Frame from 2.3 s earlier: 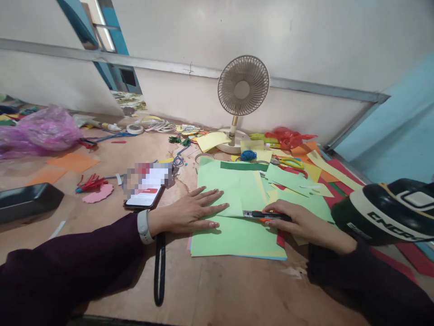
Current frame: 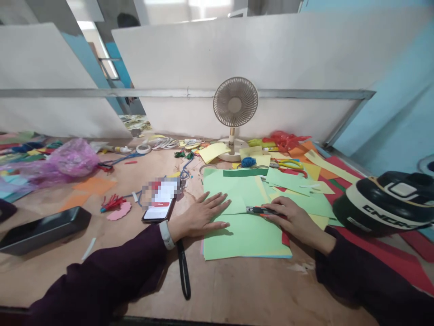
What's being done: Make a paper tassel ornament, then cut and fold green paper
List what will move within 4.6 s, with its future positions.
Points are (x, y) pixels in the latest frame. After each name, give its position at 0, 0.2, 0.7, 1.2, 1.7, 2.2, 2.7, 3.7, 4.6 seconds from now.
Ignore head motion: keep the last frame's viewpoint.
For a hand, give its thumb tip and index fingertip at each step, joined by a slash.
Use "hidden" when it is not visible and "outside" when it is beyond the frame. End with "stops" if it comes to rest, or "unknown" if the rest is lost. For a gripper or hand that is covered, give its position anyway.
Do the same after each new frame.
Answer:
orange and black utility knife: (262, 211) (264, 213) (263, 211) (259, 210) (261, 215) (259, 216) (257, 216) (252, 214) (252, 217)
right hand: (267, 215)/(260, 208) (268, 217)/(262, 208) (269, 215)/(261, 209) (264, 216)/(258, 208) (267, 220)/(261, 211) (266, 221)/(260, 211) (265, 222)/(259, 213) (262, 220)/(256, 211) (258, 221)/(252, 213)

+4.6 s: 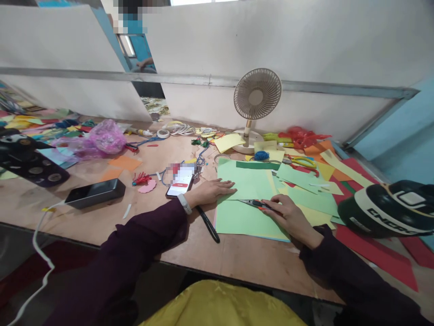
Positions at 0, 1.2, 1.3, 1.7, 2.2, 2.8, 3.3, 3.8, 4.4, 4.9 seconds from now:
orange and black utility knife: (260, 205) (251, 204) (250, 204) (248, 204) (246, 205) (244, 207) (246, 224) stops
light green paper strip: hidden hidden hidden hidden hidden hidden hidden (243, 196) (245, 201) (252, 156)
left hand: (226, 193)/(237, 192) (226, 194)/(237, 192) (226, 194)/(237, 192) (227, 194)/(237, 192) (228, 194)/(237, 192) (227, 194)/(237, 192) (230, 203)/(231, 181) (229, 201)/(228, 182) (237, 201)/(235, 203) (236, 199)/(236, 181)
right hand: (265, 209)/(260, 201) (258, 210)/(254, 202) (257, 210)/(253, 203) (254, 210)/(249, 203) (252, 210)/(248, 203) (251, 211)/(245, 204) (254, 215)/(249, 205) (261, 200)/(259, 188) (263, 200)/(265, 194) (262, 160)/(268, 168)

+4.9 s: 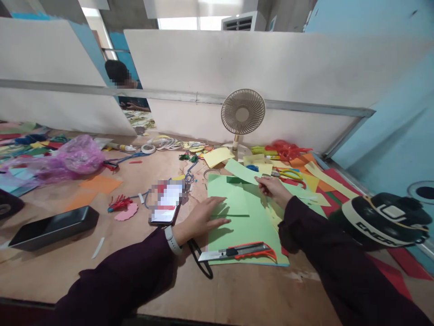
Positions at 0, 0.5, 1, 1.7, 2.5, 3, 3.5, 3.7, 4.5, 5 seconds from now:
folded light green paper sheet: (232, 204) (231, 203) (225, 195) (234, 225) (236, 222) (240, 225) stops
left hand: (229, 222)/(228, 200) (227, 222)/(227, 204) (223, 212)/(226, 209) (215, 223)/(231, 218) (227, 221)/(220, 215) (245, 265)/(248, 227) (245, 268)/(245, 227) (244, 265)/(242, 226) (244, 262)/(238, 225) (243, 259)/(240, 225)
right hand: (253, 175)/(259, 183) (250, 196)/(253, 190) (247, 204)/(241, 192) (255, 234)/(243, 232) (250, 219)/(261, 230) (250, 217)/(258, 226) stops

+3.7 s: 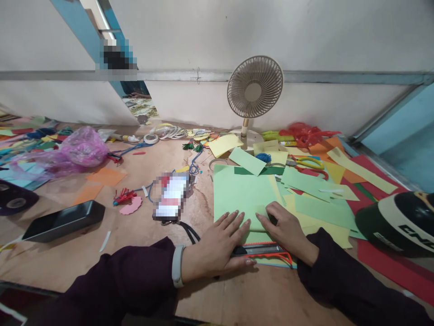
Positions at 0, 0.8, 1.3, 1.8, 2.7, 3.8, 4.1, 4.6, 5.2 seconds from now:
orange and black utility knife: (254, 252) (254, 252) (254, 252) (254, 252) (254, 252) (254, 252) (254, 252) (251, 251) (286, 237)
left hand: (254, 268)/(251, 223) (253, 265)/(247, 222) (252, 261)/(249, 222) (252, 263)/(251, 222) (254, 285)/(251, 223) (223, 291)/(233, 226) (222, 289)/(232, 225) (217, 275)/(227, 223) (243, 242)/(240, 203)
right hand: (259, 214)/(270, 223) (259, 213)/(271, 222) (259, 212)/(271, 222) (261, 211)/(268, 220) (249, 280)/(248, 230) (234, 222)/(240, 195) (248, 224)/(245, 201) (259, 263)/(255, 239) (302, 249)/(295, 239)

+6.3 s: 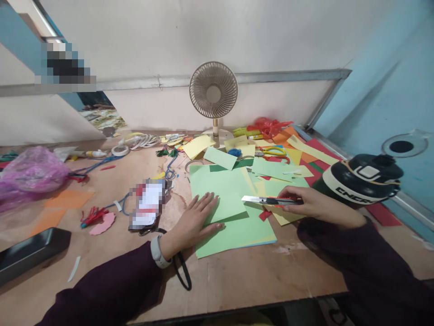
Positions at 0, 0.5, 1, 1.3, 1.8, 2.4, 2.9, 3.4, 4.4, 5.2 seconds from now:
orange and black utility knife: (272, 201) (266, 210) (262, 198) (262, 198) (255, 205) (255, 192) (252, 197) (251, 207) stops
folded light green paper sheet: (227, 208) (225, 204) (222, 202) (222, 202) (217, 199) (218, 199) (218, 199) (219, 202) (224, 203) (224, 202)
left hand: (222, 227)/(220, 199) (219, 220)/(220, 199) (215, 217)/(217, 198) (215, 217)/(216, 197) (214, 215)/(210, 187) (212, 209)/(210, 187) (213, 211)/(213, 191) (214, 212)/(221, 201) (218, 207)/(227, 198) (218, 210)/(228, 198)
right hand: (281, 207)/(279, 203) (275, 216)/(271, 211) (270, 202)/(271, 200) (267, 203)/(268, 199) (263, 210)/(258, 203) (259, 198)/(259, 195) (256, 203)/(255, 198) (255, 211)/(251, 205) (255, 204)/(248, 200) (256, 207)/(249, 204)

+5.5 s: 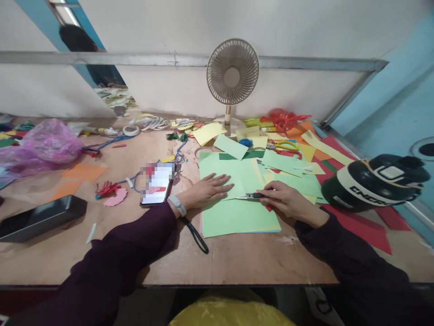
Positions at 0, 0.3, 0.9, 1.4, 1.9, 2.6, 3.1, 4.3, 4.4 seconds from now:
orange and black utility knife: (258, 197) (255, 195) (253, 197) (250, 199) (248, 199) (247, 198) (243, 200) (232, 205) (230, 212)
right hand: (262, 199)/(254, 195) (259, 199)/(252, 194) (259, 201)/(252, 195) (255, 202)/(249, 197) (254, 202)/(249, 196) (251, 201)/(245, 197) (247, 203)/(240, 199) (239, 210)/(232, 204) (238, 215)/(230, 209)

